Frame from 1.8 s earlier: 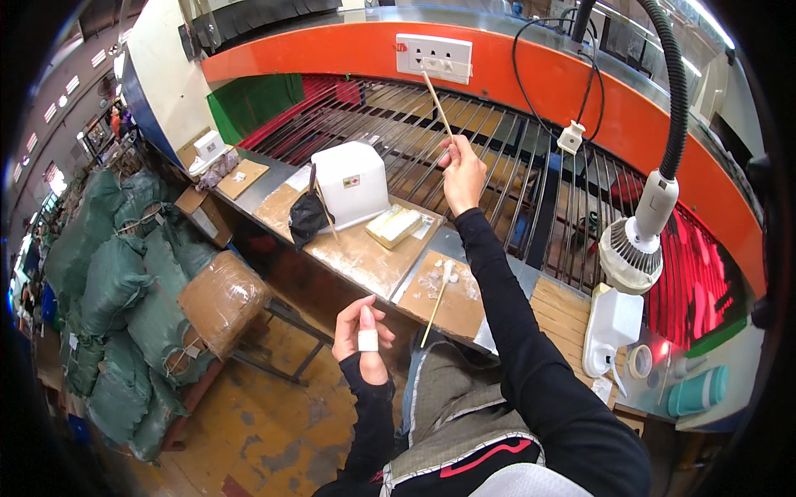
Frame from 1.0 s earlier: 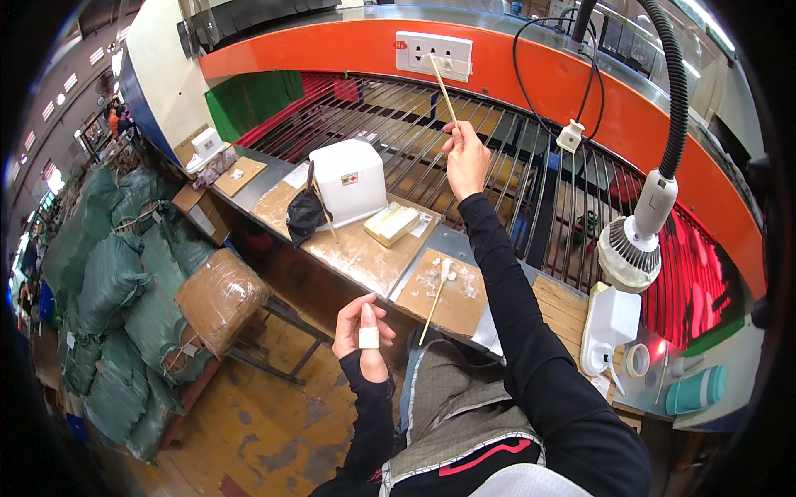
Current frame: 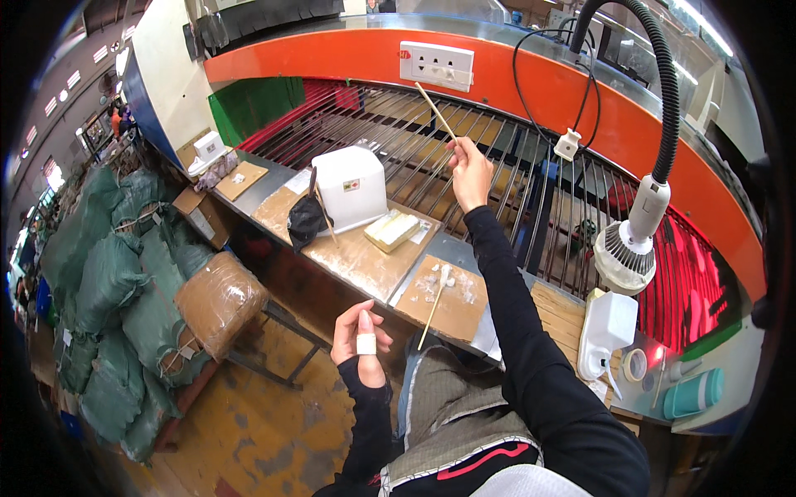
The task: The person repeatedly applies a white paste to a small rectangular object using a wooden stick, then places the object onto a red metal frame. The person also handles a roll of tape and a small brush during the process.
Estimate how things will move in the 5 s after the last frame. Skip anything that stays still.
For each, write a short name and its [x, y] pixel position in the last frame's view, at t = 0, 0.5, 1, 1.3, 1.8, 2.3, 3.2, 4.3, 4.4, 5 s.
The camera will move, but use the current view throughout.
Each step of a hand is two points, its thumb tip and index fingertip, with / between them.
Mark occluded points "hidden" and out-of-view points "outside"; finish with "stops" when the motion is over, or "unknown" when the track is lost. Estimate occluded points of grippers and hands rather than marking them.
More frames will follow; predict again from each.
flat wooden stick: [437, 113] [455, 111] [479, 113] [471, 113] [433, 226] [679, 342] [656, 388] stops
roll of masking tape: [634, 364] [634, 364] [634, 364] [634, 364] [634, 364] [634, 364] [636, 361] [570, 376] [565, 379] [553, 382]
left hand: [362, 313]/[367, 301] [370, 313]/[374, 301] [365, 315]/[370, 303] [366, 316]/[370, 304] [362, 312]/[362, 292] [474, 329]/[475, 311] [521, 359]/[517, 343] [551, 360]/[544, 354] [547, 356]/[538, 351] [535, 353]/[525, 350]
right hand: [459, 147]/[451, 148] [472, 150]/[465, 151] [472, 147]/[462, 149] [466, 152]/[461, 151] [451, 250]/[442, 257] [663, 376]/[666, 368] [627, 383]/[633, 369] [556, 403]/[565, 384] [553, 407]/[561, 387] [546, 407]/[551, 395]

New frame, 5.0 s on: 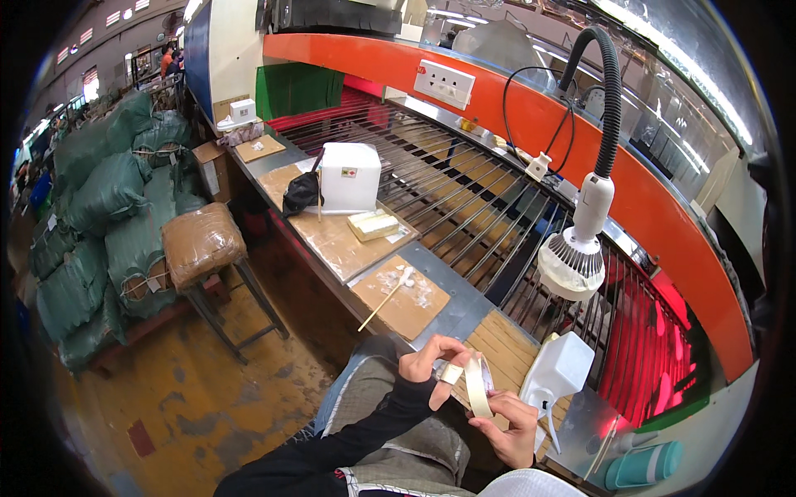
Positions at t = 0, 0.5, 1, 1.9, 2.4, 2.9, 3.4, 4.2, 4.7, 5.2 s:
roll of masking tape: [479, 386] [474, 379] [480, 393] [452, 422] [448, 449] [443, 418] [459, 411] [462, 394] [468, 390] [477, 390]
left hand: [466, 352]/[457, 348] [463, 357]/[457, 347] [478, 384]/[474, 351] [436, 387]/[449, 374] [431, 380]/[423, 375] [410, 349]/[398, 338] [430, 351]/[421, 342] [445, 347]/[445, 330] [458, 391]/[472, 373] [459, 390]/[461, 376]
right hand: [468, 420]/[478, 410] [458, 413]/[473, 403] [461, 425]/[479, 412] [426, 450]/[443, 439] [428, 473]/[440, 463] [412, 447]/[432, 438] [427, 442]/[445, 426] [466, 398]/[476, 385] [480, 392]/[484, 380] [482, 391]/[487, 384]

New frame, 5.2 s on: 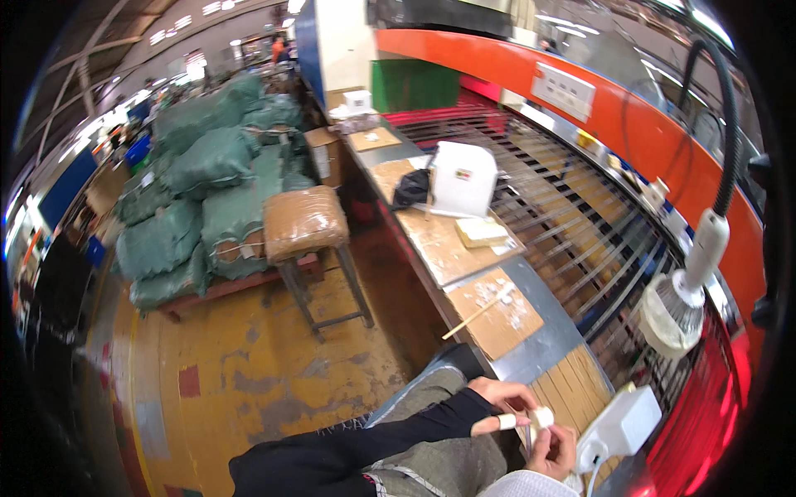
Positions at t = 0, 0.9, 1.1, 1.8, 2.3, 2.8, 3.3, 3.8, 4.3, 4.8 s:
roll of masking tape: [540, 429] [522, 434] [520, 435] [524, 435] [524, 435] [524, 438] [547, 428] [547, 433] [542, 445] [543, 451]
left hand: [522, 423]/[529, 409] [518, 399]/[528, 392] [503, 399]/[522, 389] [503, 402]/[525, 388] [502, 401]/[524, 387] [508, 402]/[524, 390] [535, 360]/[543, 351] [522, 374]/[552, 365] [530, 373]/[534, 367] [532, 437]/[571, 421]
right hand: [544, 430]/[552, 423] [505, 438]/[527, 422] [505, 436]/[528, 418] [510, 436]/[530, 418] [509, 435]/[529, 416] [509, 437]/[528, 419] [531, 431]/[552, 422] [528, 430]/[542, 411] [533, 431]/[534, 429] [534, 437]/[537, 431]

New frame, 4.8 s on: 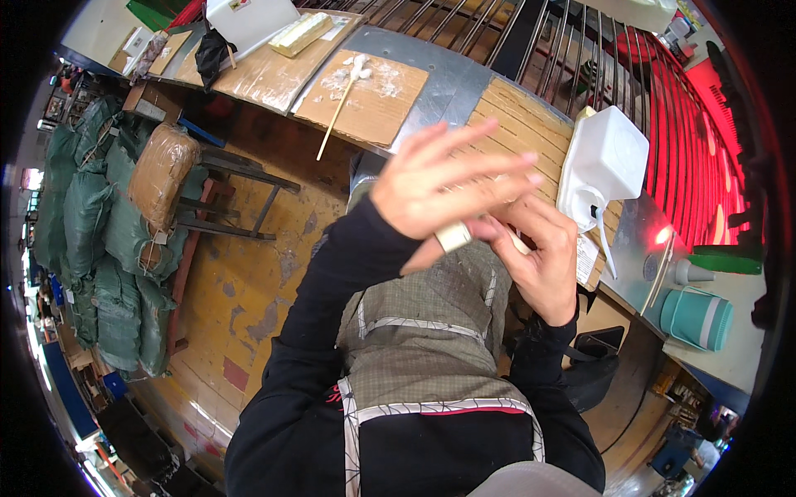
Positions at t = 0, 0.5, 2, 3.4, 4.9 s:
roll of masking tape: [512, 239] [517, 233] [497, 244] [507, 234] [671, 279]
left hand: [485, 225]/[527, 185] [460, 218]/[479, 181] [450, 228]/[464, 209] [486, 211]/[499, 196] [347, 109]/[318, 64]
right hand: [490, 222]/[490, 211] [499, 234]/[498, 210] [482, 242]/[481, 231] [505, 208]/[501, 202] [659, 279]/[709, 271]

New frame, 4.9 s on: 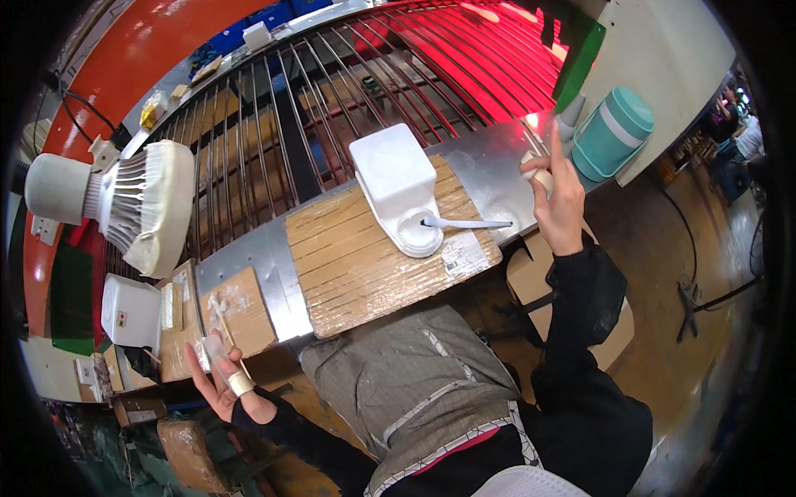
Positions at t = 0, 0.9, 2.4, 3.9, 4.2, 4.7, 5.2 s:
roll of masking tape: [537, 174] [498, 168] [467, 192] stops
strip of masking tape: [209, 352] [243, 326] [73, 301] [56, 212] [54, 215] [53, 210] [58, 273]
left hand: [220, 363]/[187, 347] [250, 344]/[242, 336] [75, 332]/[70, 319] [56, 211]/[55, 235] [53, 226]/[53, 253] [86, 302]/[80, 329] [86, 282]/[73, 301]
right hand: [535, 181]/[555, 121] [492, 191]/[492, 175] [87, 289]/[70, 248] [54, 220]/[53, 211] [55, 209]/[56, 200] [59, 190]/[63, 181] [59, 255]/[59, 246]

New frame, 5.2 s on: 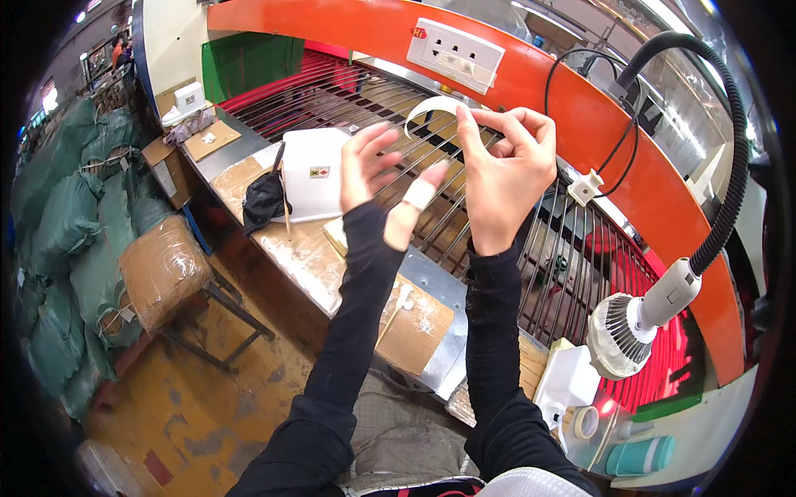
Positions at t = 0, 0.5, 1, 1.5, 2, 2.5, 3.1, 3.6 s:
strip of masking tape: [430, 106] [446, 89] [459, 69] [458, 68] [460, 67] stops
left hand: [438, 167]/[380, 127] [421, 82]/[413, 78] [443, 68]/[434, 68] [439, 62]/[431, 62] [441, 56]/[435, 58] [441, 54]/[408, 60] [418, 93]/[438, 62] [409, 92]/[421, 70]
right hand: [464, 114]/[475, 113] [475, 101]/[486, 100] [475, 85]/[487, 84] [471, 78]/[487, 77] [474, 80]/[487, 78] [488, 80]/[499, 82] [494, 78]/[505, 86] [510, 78]/[521, 80]

